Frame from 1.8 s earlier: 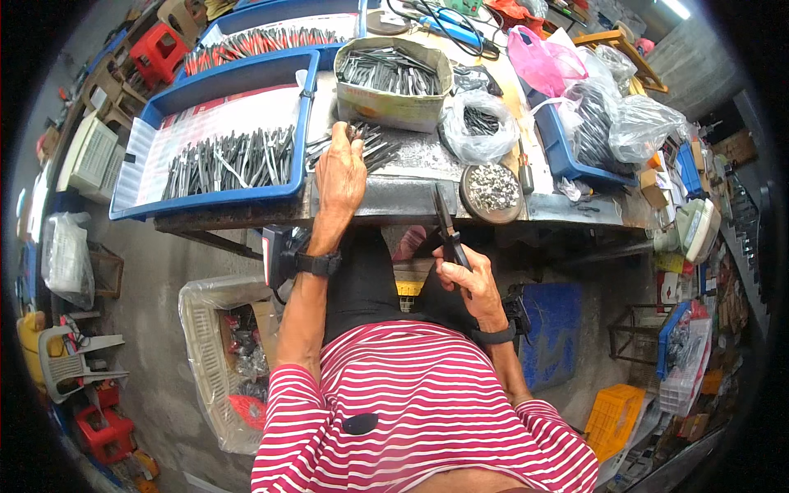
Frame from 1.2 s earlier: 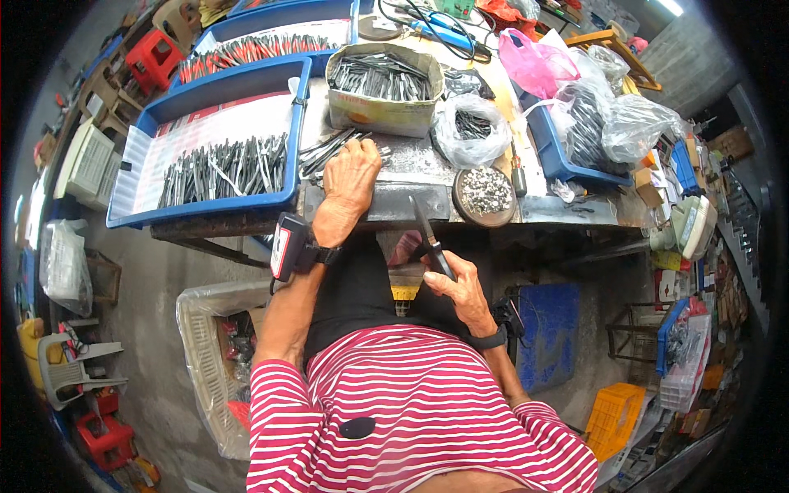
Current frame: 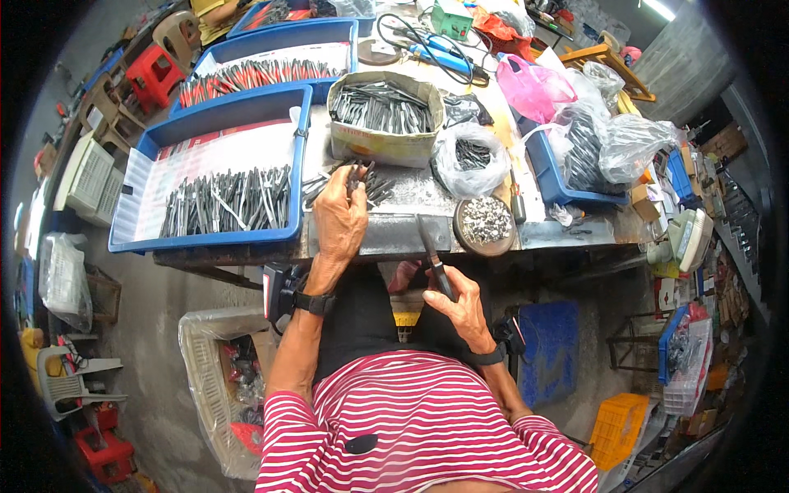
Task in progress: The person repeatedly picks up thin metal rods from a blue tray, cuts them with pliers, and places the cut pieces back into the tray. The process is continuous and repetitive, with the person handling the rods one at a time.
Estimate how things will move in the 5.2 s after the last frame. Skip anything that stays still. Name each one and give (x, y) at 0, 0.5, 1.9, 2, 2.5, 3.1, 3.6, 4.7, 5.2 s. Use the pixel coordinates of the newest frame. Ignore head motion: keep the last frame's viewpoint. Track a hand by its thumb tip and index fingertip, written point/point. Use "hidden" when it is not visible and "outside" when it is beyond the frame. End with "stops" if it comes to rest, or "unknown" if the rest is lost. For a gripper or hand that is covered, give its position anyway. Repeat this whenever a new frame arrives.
black-handled long-nose pliers: (436, 264) (431, 261) (447, 277) (458, 274) (446, 277) (438, 287) (438, 287) (438, 269) (437, 267)
bunch of thin dark metal rods: (357, 177) (366, 231) (414, 236) (362, 222) (153, 195) hidden hidden hidden hidden
left hand: (356, 188)/(359, 172) (385, 219)/(388, 218) (415, 239)/(413, 228) (379, 223)/(379, 223) (153, 167)/(156, 168) (160, 195)/(155, 189) (160, 191)/(157, 185) (359, 191)/(364, 183) (398, 225)/(406, 225)
right hand: (425, 295)/(431, 275) (427, 285)/(445, 254) (455, 312)/(439, 299) (462, 305)/(445, 292) (447, 307)/(441, 298) (437, 315)/(437, 309) (435, 317)/(434, 306) (428, 303)/(434, 281) (432, 289)/(452, 262)

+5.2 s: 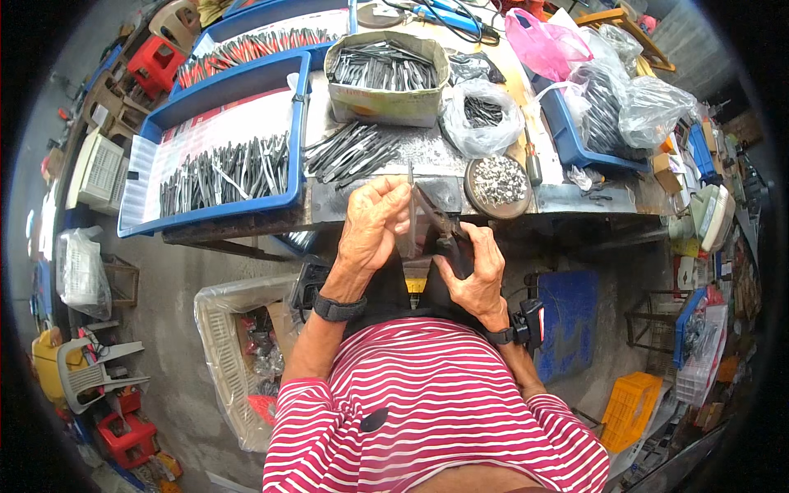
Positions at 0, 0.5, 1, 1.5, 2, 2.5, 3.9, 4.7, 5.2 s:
bunch of thin dark metal rods: (411, 207) (416, 208) hidden hidden hidden (397, 187) hidden hidden (393, 185)
left hand: (402, 186)/(411, 186) (415, 196)/(408, 192) (400, 187)/(400, 175) (381, 153)/(385, 142) (386, 151)/(390, 133) (411, 181)/(418, 179) (396, 189)/(406, 170) (375, 160)/(380, 141) (419, 190)/(416, 180)
right hand: (442, 253)/(462, 225) (434, 275)/(447, 248) (445, 273)/(434, 263) (439, 270)/(440, 259) (441, 271)/(445, 257) (446, 253)/(468, 225) (467, 270)/(445, 265) (453, 271)/(445, 261) (441, 266)/(459, 236)

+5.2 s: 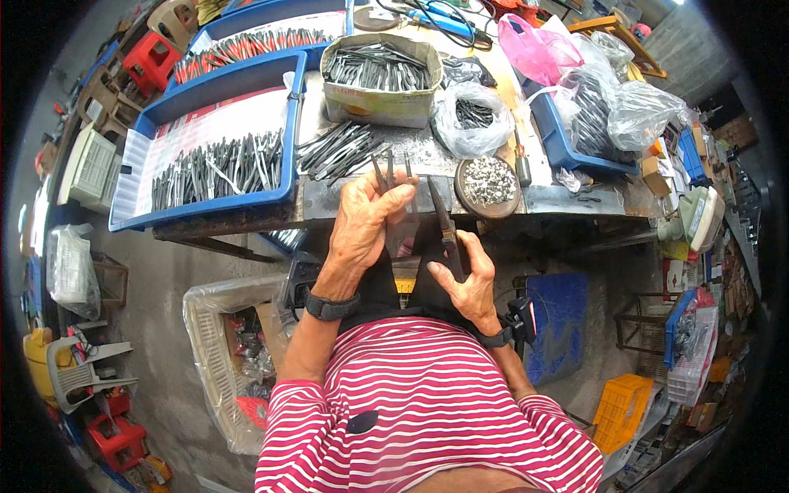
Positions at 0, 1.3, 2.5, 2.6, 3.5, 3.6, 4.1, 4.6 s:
bunch of thin dark metal rods: (385, 182) (386, 204) hidden hidden (355, 149) (353, 156) (372, 198) (373, 202)
left hand: (410, 187)/(408, 178) (417, 202)/(411, 199) (350, 157)/(347, 145) (352, 163)/(349, 145) (369, 150)/(357, 148) (378, 154)/(371, 159) (397, 193)/(400, 190) (395, 196)/(395, 195)
right hand: (431, 264)/(450, 234) (429, 274)/(443, 245) (442, 273)/(437, 264) (440, 273)/(437, 264) (434, 266)/(436, 252) (431, 265)/(438, 247) (433, 259)/(456, 230) (428, 265)/(445, 236)

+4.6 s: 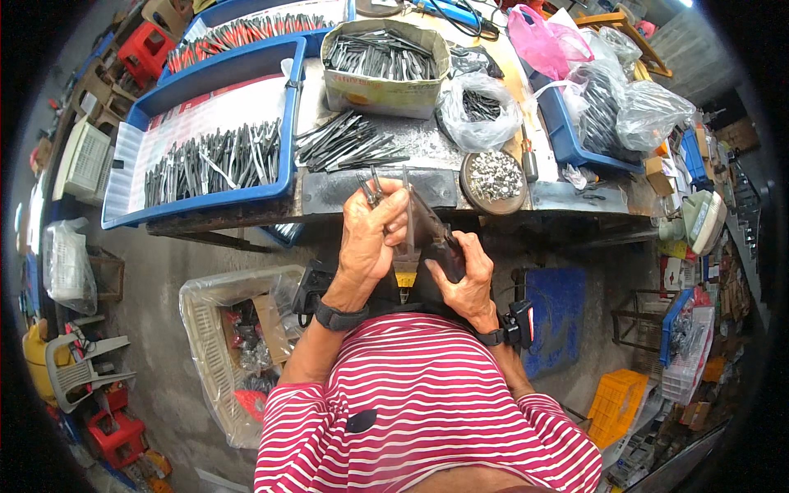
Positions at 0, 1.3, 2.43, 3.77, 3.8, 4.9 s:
black-handled long-nose pliers: (440, 234) (439, 246) (451, 224) (445, 249) (444, 251) (480, 216)
bunch of thin dark metal rods: (376, 197) hidden (384, 139) (416, 236) (418, 237) hidden
left hand: (399, 191)/(399, 190) (386, 156)/(388, 137) (387, 151)/(392, 137) (401, 217)/(411, 196) (399, 221)/(413, 198) (373, 152)/(378, 142)
right hand: (431, 261)/(449, 232) (434, 282)/(431, 265) (434, 256)/(449, 230) (449, 286)/(434, 272) (453, 287)/(434, 275) (469, 252)/(464, 234)

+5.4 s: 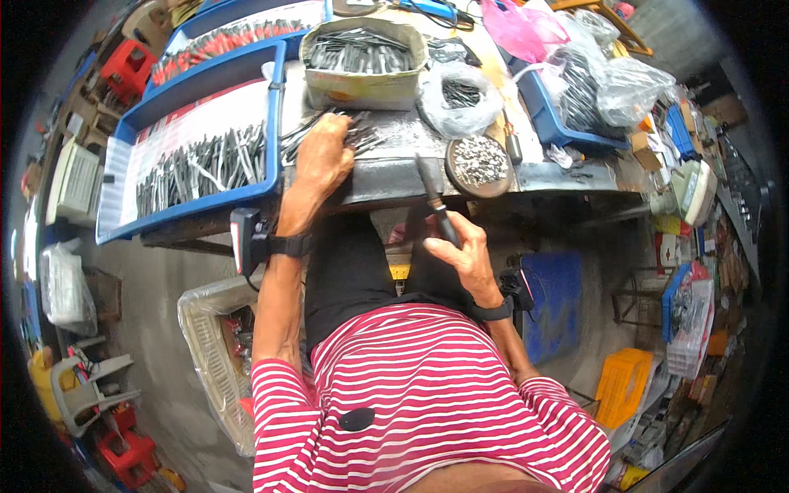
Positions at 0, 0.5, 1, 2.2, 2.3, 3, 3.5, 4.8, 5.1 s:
black-handled long-nose pliers: (435, 202) (402, 216) (412, 225) (429, 231) (430, 232) (440, 226) (433, 231) (423, 240) (418, 240)
bunch of thin dark metal rods: hidden (314, 144) (352, 184) (382, 200) (385, 199) (228, 154) (138, 160) hidden hidden
left hand: (348, 140)/(344, 124) (339, 145)/(333, 131) (376, 180)/(371, 172) (394, 185)/(389, 181) (394, 185)/(390, 179) (242, 141)/(252, 131) (136, 161)/(134, 156) (333, 131)/(336, 108) (328, 140)/(325, 121)
right hand: (426, 242)/(431, 221) (394, 258)/(409, 225) (402, 257)/(427, 221) (422, 269)/(422, 247) (425, 271)/(421, 251) (449, 261)/(429, 248) (442, 267)/(427, 253) (427, 276)/(418, 260) (420, 275)/(416, 264)

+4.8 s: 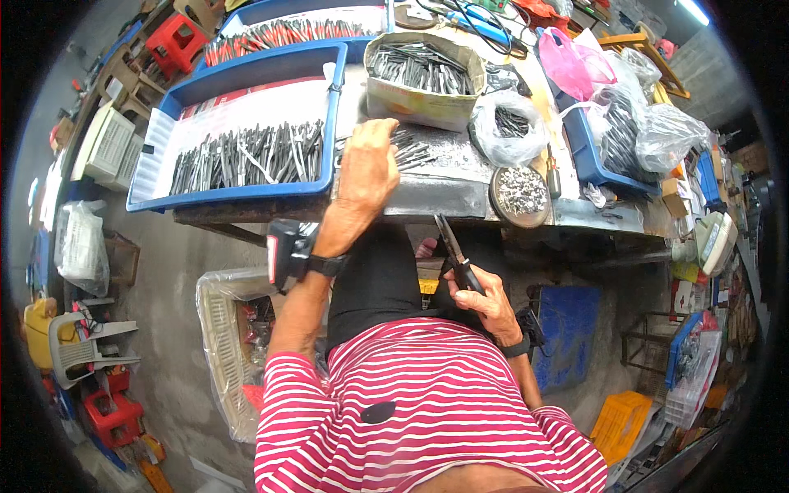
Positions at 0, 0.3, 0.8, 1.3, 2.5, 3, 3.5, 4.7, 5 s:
black-handled long-nose pliers: (459, 260) (454, 259) (448, 262) (449, 261) (463, 242) (461, 246) (468, 256) (466, 242) (471, 241)
thin dark metal rod: hidden hidden hidden hidden (431, 215) (430, 220) hidden (397, 179) (403, 193)
thin dark metal rod: hidden hidden hidden hidden hidden hidden hidden (426, 161) (442, 212)
left hand: (388, 142)/(394, 120) (379, 149)/(378, 129) (384, 156)/(385, 141) (382, 155)/(384, 139) (423, 201)/(430, 195) (421, 204)/(429, 202) (439, 211)/(439, 202) (428, 174)/(425, 166) (435, 197)/(440, 194)
right hand: (458, 294)/(450, 278) (452, 293)/(448, 282) (445, 295)/(444, 282) (443, 295)/(444, 276) (455, 268)/(479, 236) (458, 265)/(479, 240) (461, 296)/(457, 280) (451, 273)/(471, 246) (457, 268)/(482, 238)

